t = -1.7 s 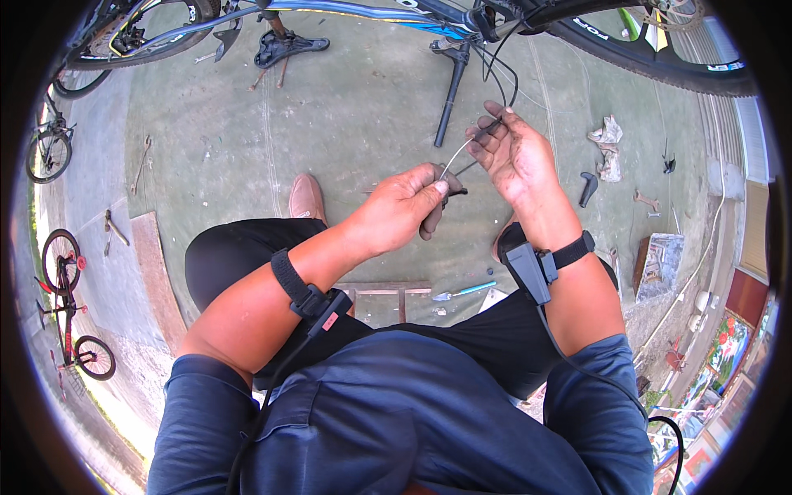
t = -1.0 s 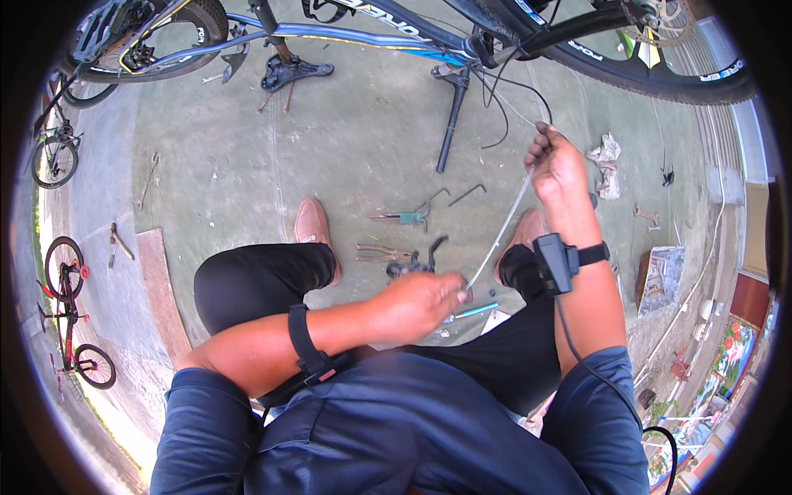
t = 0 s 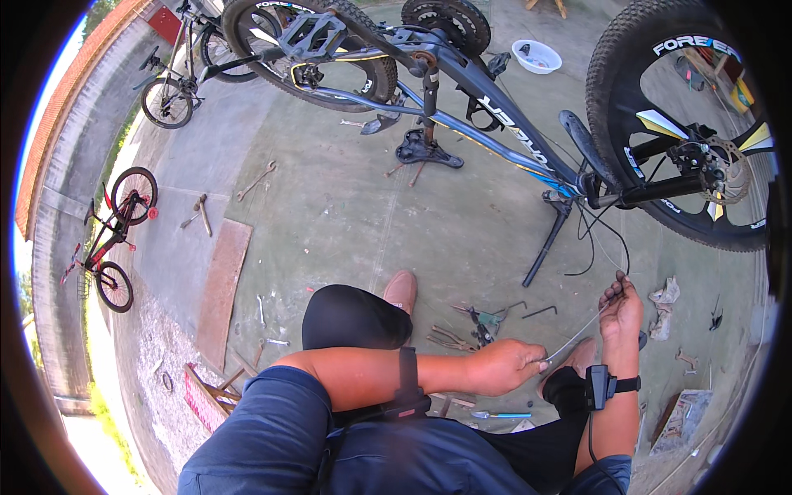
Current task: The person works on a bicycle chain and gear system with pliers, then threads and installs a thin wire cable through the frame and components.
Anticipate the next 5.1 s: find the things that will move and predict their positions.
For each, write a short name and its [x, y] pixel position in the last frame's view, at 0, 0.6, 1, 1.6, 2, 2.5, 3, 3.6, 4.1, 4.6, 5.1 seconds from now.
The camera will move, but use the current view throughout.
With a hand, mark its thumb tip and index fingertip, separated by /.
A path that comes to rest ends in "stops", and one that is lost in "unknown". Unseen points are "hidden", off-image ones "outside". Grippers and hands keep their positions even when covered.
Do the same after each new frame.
thin silver inner wire cable: [574, 337] [548, 328] [548, 335] [550, 325] [541, 314] [539, 317] [539, 319] [551, 341] [562, 329] [573, 298] [566, 318]
black cable housing: [624, 247] [609, 249] [600, 260] [603, 259] [592, 271] [590, 270] [591, 271] [604, 267] [612, 260] [595, 252] [608, 240]
left hand: [544, 365]/[533, 365] [528, 341]/[515, 346] [524, 339]/[513, 339] [528, 336]/[522, 336] [530, 333]/[521, 336] [530, 334]/[522, 336] [530, 335]/[521, 336] [533, 363]/[527, 361] [540, 347]/[537, 344] [578, 304]/[577, 313] [557, 355]/[540, 361]
right hand: [625, 276]/[617, 273] [603, 282]/[593, 279] [590, 296]/[581, 295] [591, 290]/[583, 287] [562, 298]/[553, 302] [555, 299]/[538, 308] [562, 296]/[553, 304] [575, 295]/[568, 301] [609, 290]/[602, 286] [579, 277]/[570, 277] [609, 262]/[604, 258]

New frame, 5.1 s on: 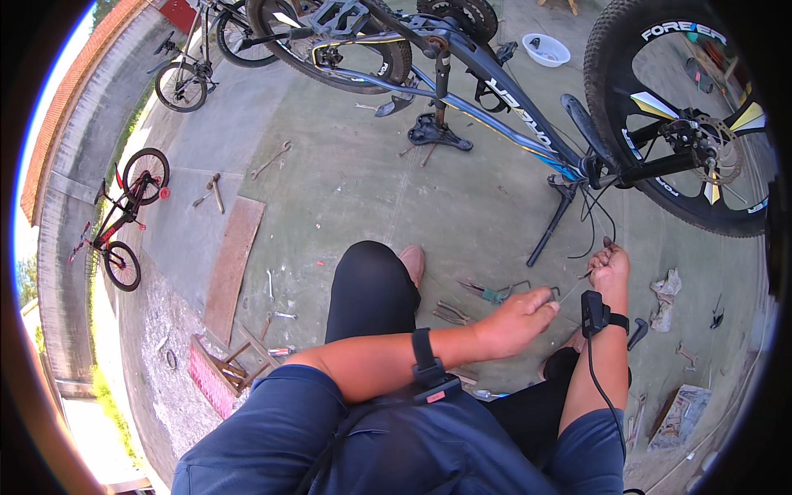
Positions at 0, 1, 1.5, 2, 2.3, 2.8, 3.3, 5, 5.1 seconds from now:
thin silver inner wire cable: [569, 291] [516, 242] [514, 348] [488, 353] [488, 347] [487, 346] [481, 358] stops
black cable housing: [611, 223] [595, 242] [593, 249] [586, 256] [588, 254] [589, 251] [591, 264] [587, 283] [587, 283]
left hand: [560, 316]/[544, 323] [471, 221]/[464, 231] [425, 28]/[431, 16] [431, 14]/[432, 9] [440, 13]/[436, 7] [436, 10]/[430, 7] [446, 28]/[441, 25] [460, 40]/[451, 34] [459, 37]/[450, 31]
right hand: [612, 244]/[607, 240] [597, 265]/[588, 269] [594, 275]/[586, 279] [584, 282]/[577, 286] [585, 282]/[578, 285] [587, 280]/[579, 282] [582, 285]/[575, 287] [581, 314]/[578, 314] [581, 314]/[577, 314]

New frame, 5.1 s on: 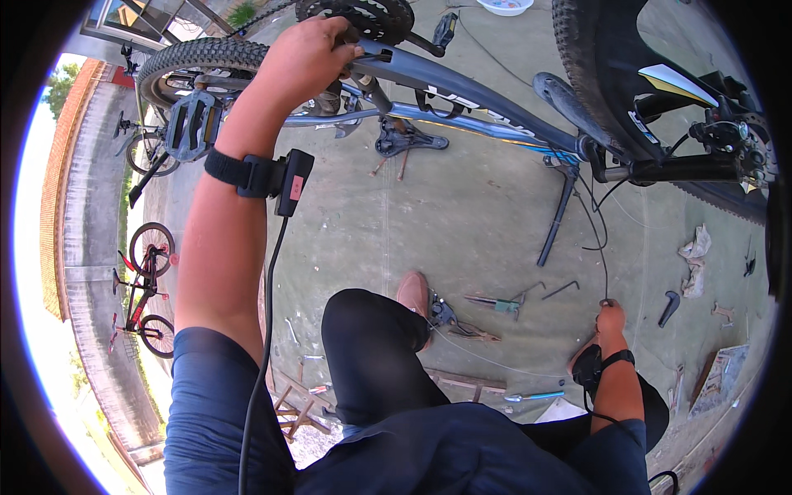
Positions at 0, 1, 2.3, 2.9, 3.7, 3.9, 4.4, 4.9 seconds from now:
thin silver inner wire cable: [501, 371] [500, 370] [505, 373] hidden hidden hidden [480, 265] [476, 261]
black cable housing: [605, 266] [602, 275] [601, 265] [598, 257] [596, 224] [596, 221] [606, 254] [576, 230]
left hand: [358, 49]/[345, 44] [361, 56]/[354, 49] [404, 128]/[405, 123] [523, 310]/[517, 304] [525, 307]/[525, 302] [535, 298]/[533, 293] [539, 259]/[542, 254] [530, 247]/[535, 240]
right hand: [603, 303]/[599, 302] [601, 318]/[606, 318] [591, 306]/[589, 303] [568, 285]/[564, 286] [611, 241]/[612, 230] [624, 240]/[624, 230] [654, 225]/[643, 222] [604, 238]/[601, 218]

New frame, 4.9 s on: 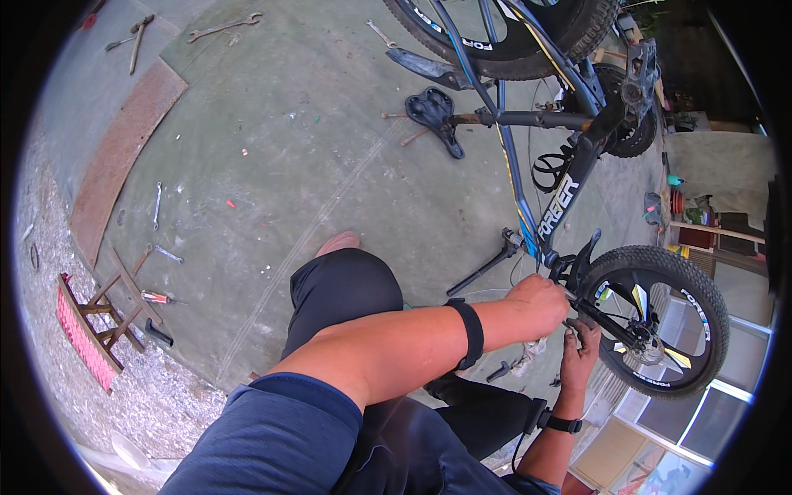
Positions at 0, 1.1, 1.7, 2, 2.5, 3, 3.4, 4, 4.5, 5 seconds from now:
thin silver inner wire cable: [485, 292] [453, 271] [465, 270] [466, 268] [464, 265] [463, 284] [463, 280] [466, 279] [477, 290] [463, 291]
black cable housing: [568, 322] [558, 320] [559, 325] [562, 326] [558, 334] [550, 346] stops
left hand: [547, 316]/[547, 312] [531, 320]/[528, 311] [526, 322]/[522, 315] [526, 321]/[523, 314] [516, 321]/[515, 315] [500, 344]/[501, 336] [501, 336]/[497, 327] [509, 323]/[507, 315] [512, 326]/[513, 322] [502, 325]/[502, 318]
right hand: [571, 332]/[574, 322] [540, 340]/[544, 333] [529, 336]/[533, 331] [533, 333]/[536, 330] [524, 342]/[527, 336] [505, 351]/[508, 345] [512, 350]/[514, 345] [519, 343]/[521, 339] [522, 344]/[523, 338] [511, 338]/[513, 333]

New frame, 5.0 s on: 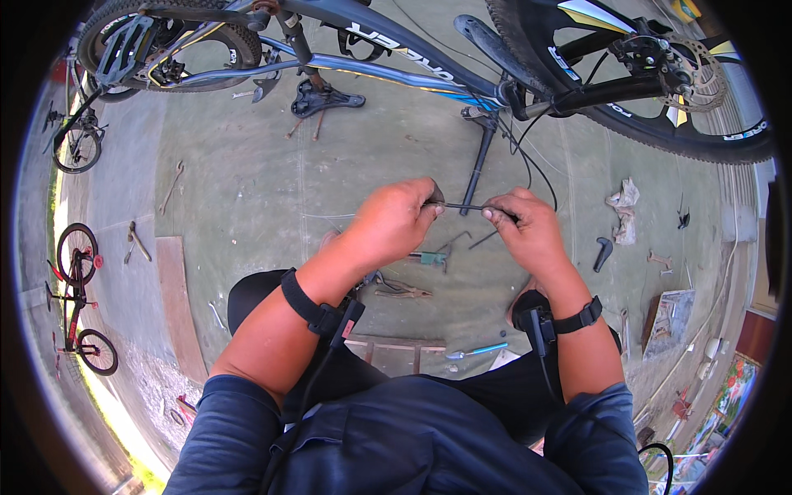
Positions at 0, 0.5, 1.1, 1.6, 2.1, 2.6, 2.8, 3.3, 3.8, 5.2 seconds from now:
thin silver inner wire cable: [332, 217] [347, 201] hidden hidden hidden hidden hidden hidden [484, 245] [482, 124]
black cable housing: [549, 189] [537, 190] [532, 241] [531, 225] [542, 214] [530, 236] [561, 235] [587, 217] [577, 245] [529, 317]
left hand: [438, 212]/[434, 205] [447, 244]/[438, 238] [450, 289]/[439, 279] [471, 130]/[472, 133] [480, 108]/[482, 113] [500, 202]/[494, 207] [505, 202]/[504, 207] [477, 118]/[475, 120] [488, 143]/[485, 146] [461, 134]/[465, 132]
right hand: [487, 216]/[488, 208] [488, 220]/[488, 212] [533, 201]/[538, 187] [530, 217]/[527, 197] [544, 226]/[541, 202] [569, 254]/[560, 249] [607, 247]/[595, 257] [637, 252]/[625, 263] [640, 235]/[634, 241] [626, 204]/[619, 214]

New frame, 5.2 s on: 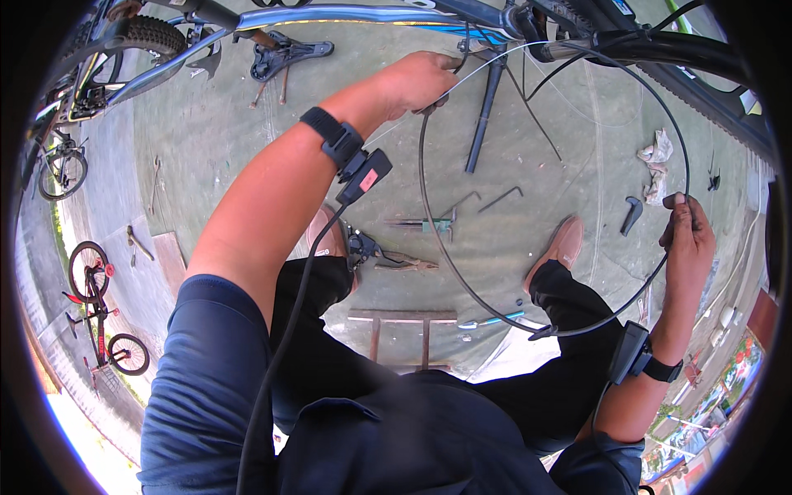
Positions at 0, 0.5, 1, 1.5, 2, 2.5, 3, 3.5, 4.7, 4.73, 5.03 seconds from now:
thin silver inner wire cable: [485, 64] [455, 59] [451, 79] [445, 85] [308, 170] [367, 162] [457, 222] [471, 259] [446, 290] [444, 288] [429, 328]
black cable housing: [544, 332] [538, 311] [547, 290] [542, 296] [614, 293] [639, 297] [552, 363] [642, 305] [490, 365] stops
left hand: [456, 80]/[462, 75] [410, 75]/[422, 75] [380, 108]/[383, 110] [293, 154]/[297, 138] [312, 154]/[339, 150] [338, 194]/[339, 186] [444, 231]/[432, 215] [461, 264]/[450, 246] [410, 344]/[400, 322] [407, 352]/[405, 329] [367, 275]/[395, 312]
right hand: [680, 197]/[667, 204] [686, 194]/[672, 198] [691, 194]/[676, 188] [687, 196]/[663, 183] [661, 196]/[623, 174] [651, 190]/[647, 161] [525, 241]/[535, 221] [496, 267]/[497, 260] [469, 280]/[469, 269] [464, 283]/[463, 272] [455, 293]/[460, 285]

